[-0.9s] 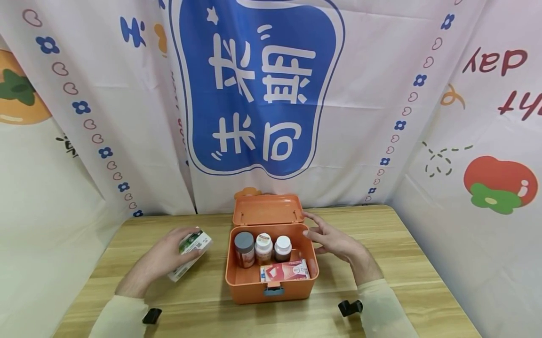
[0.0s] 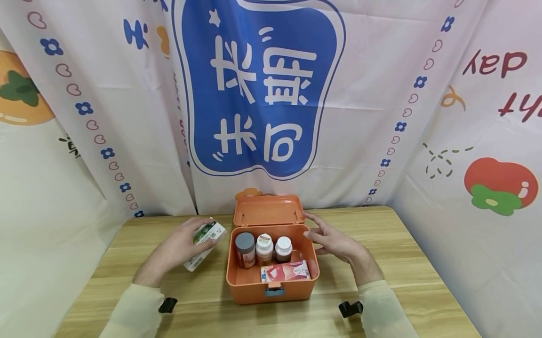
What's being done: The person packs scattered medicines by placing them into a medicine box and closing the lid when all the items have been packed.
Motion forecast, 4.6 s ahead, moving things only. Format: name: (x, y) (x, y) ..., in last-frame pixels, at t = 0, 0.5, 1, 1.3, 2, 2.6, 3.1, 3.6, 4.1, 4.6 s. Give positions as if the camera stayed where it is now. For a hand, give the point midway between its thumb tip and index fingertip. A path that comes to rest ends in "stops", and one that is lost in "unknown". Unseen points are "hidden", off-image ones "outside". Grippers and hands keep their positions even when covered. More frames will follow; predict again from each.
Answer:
white and green medicine carton: (207, 242) (213, 239) (218, 234) (222, 230) (236, 227) (254, 230) (268, 238) (280, 250) (289, 259) (293, 268)
left hand: (207, 230) (214, 227) (219, 223) (222, 220) (237, 217) (254, 223) (269, 233) (281, 246) (293, 260) (295, 268)

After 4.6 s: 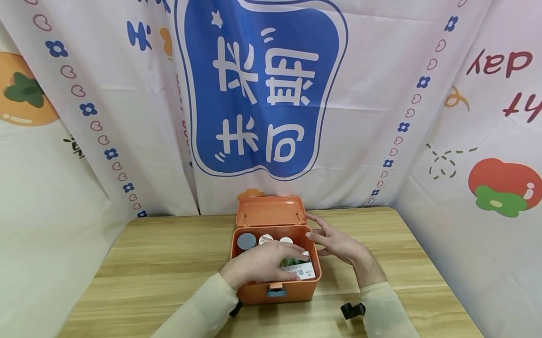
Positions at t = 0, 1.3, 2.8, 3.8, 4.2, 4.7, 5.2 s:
left hand: (297, 269) (277, 248) (230, 218) (232, 220) (232, 220) (233, 218) (232, 214)
right hand: (298, 223) (297, 223) (299, 220) (294, 218) (295, 215) (294, 209) (296, 204)

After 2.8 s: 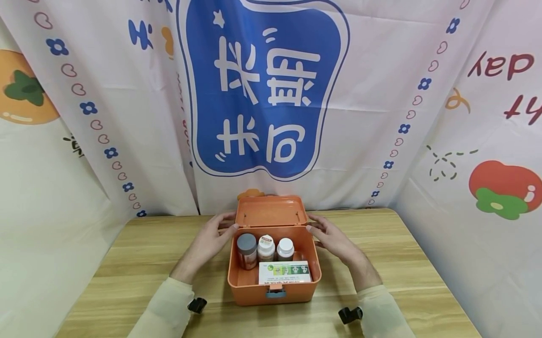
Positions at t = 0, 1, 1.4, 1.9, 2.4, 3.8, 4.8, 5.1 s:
left hand: (230, 219) (232, 221) (232, 220) (232, 218) (232, 215) (226, 204) stops
right hand: (299, 221) (295, 219) (295, 215) (294, 210) (296, 205) (304, 197) (306, 198) (306, 202)

